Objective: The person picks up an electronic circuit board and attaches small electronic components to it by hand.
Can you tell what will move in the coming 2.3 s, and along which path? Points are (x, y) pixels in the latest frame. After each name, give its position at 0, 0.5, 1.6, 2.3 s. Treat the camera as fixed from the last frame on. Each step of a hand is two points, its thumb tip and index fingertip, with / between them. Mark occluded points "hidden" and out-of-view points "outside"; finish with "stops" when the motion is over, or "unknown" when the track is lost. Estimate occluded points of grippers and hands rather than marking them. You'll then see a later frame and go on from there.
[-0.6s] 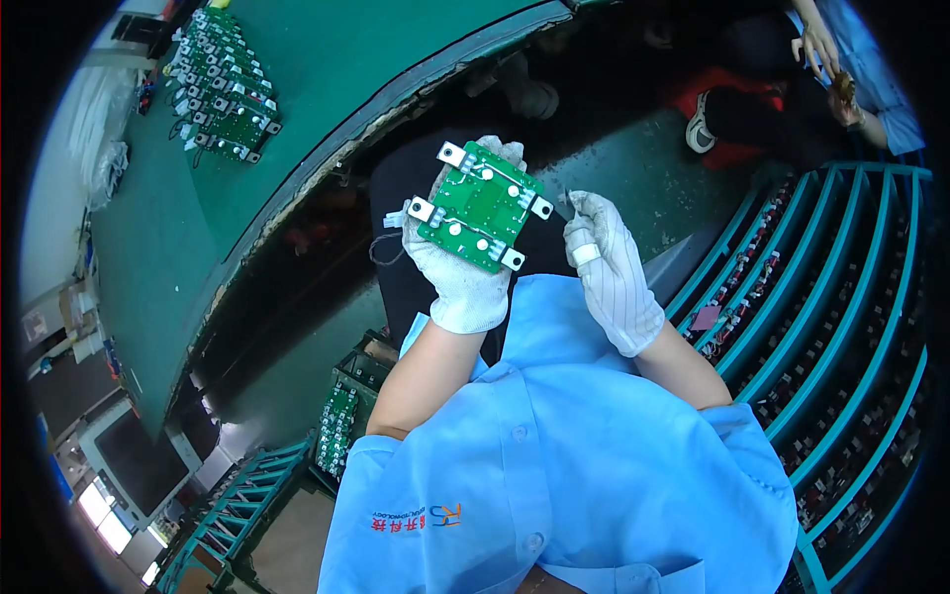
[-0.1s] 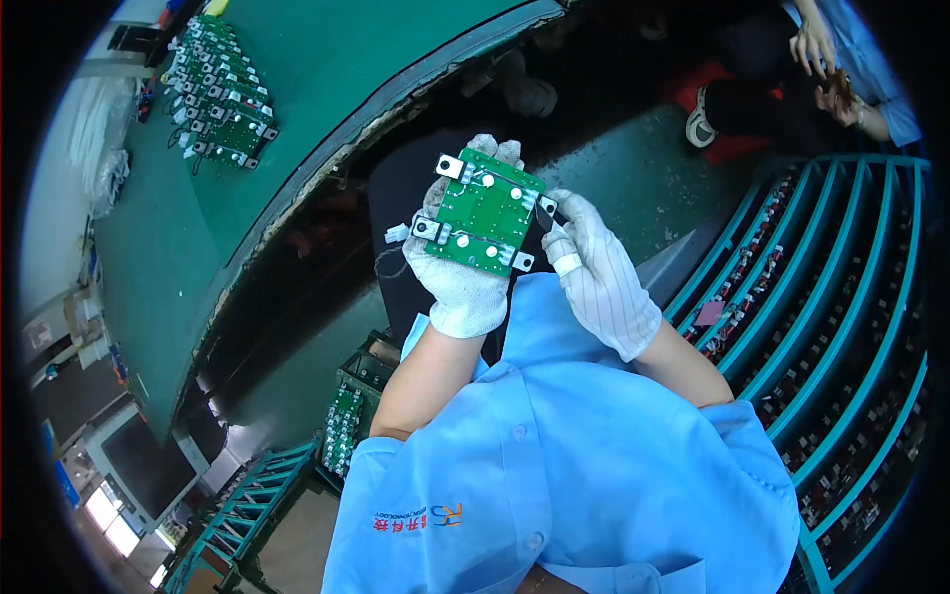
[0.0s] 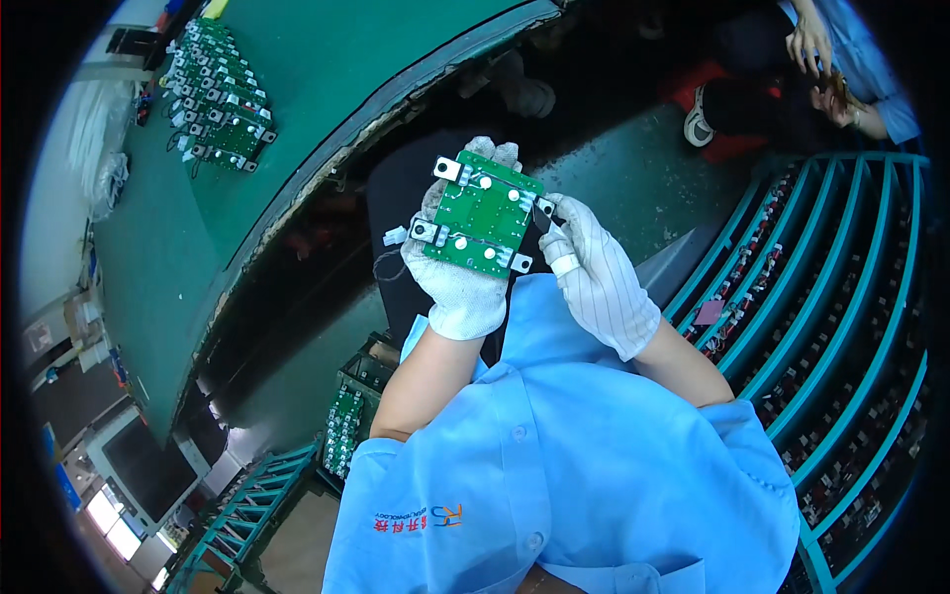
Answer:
green circuit board with metal tabs: (481, 214) (472, 206) (538, 259) (535, 244)
small dark metal blade: (542, 221) (543, 232) (564, 227) hidden
left hand: (399, 222)/(458, 147) (393, 209)/(459, 145) (494, 211)/(543, 203) (489, 196)/(571, 195)
right hand: (551, 239)/(553, 200) (554, 255)/(556, 222) (594, 229)/(580, 168) (614, 208)/(610, 185)

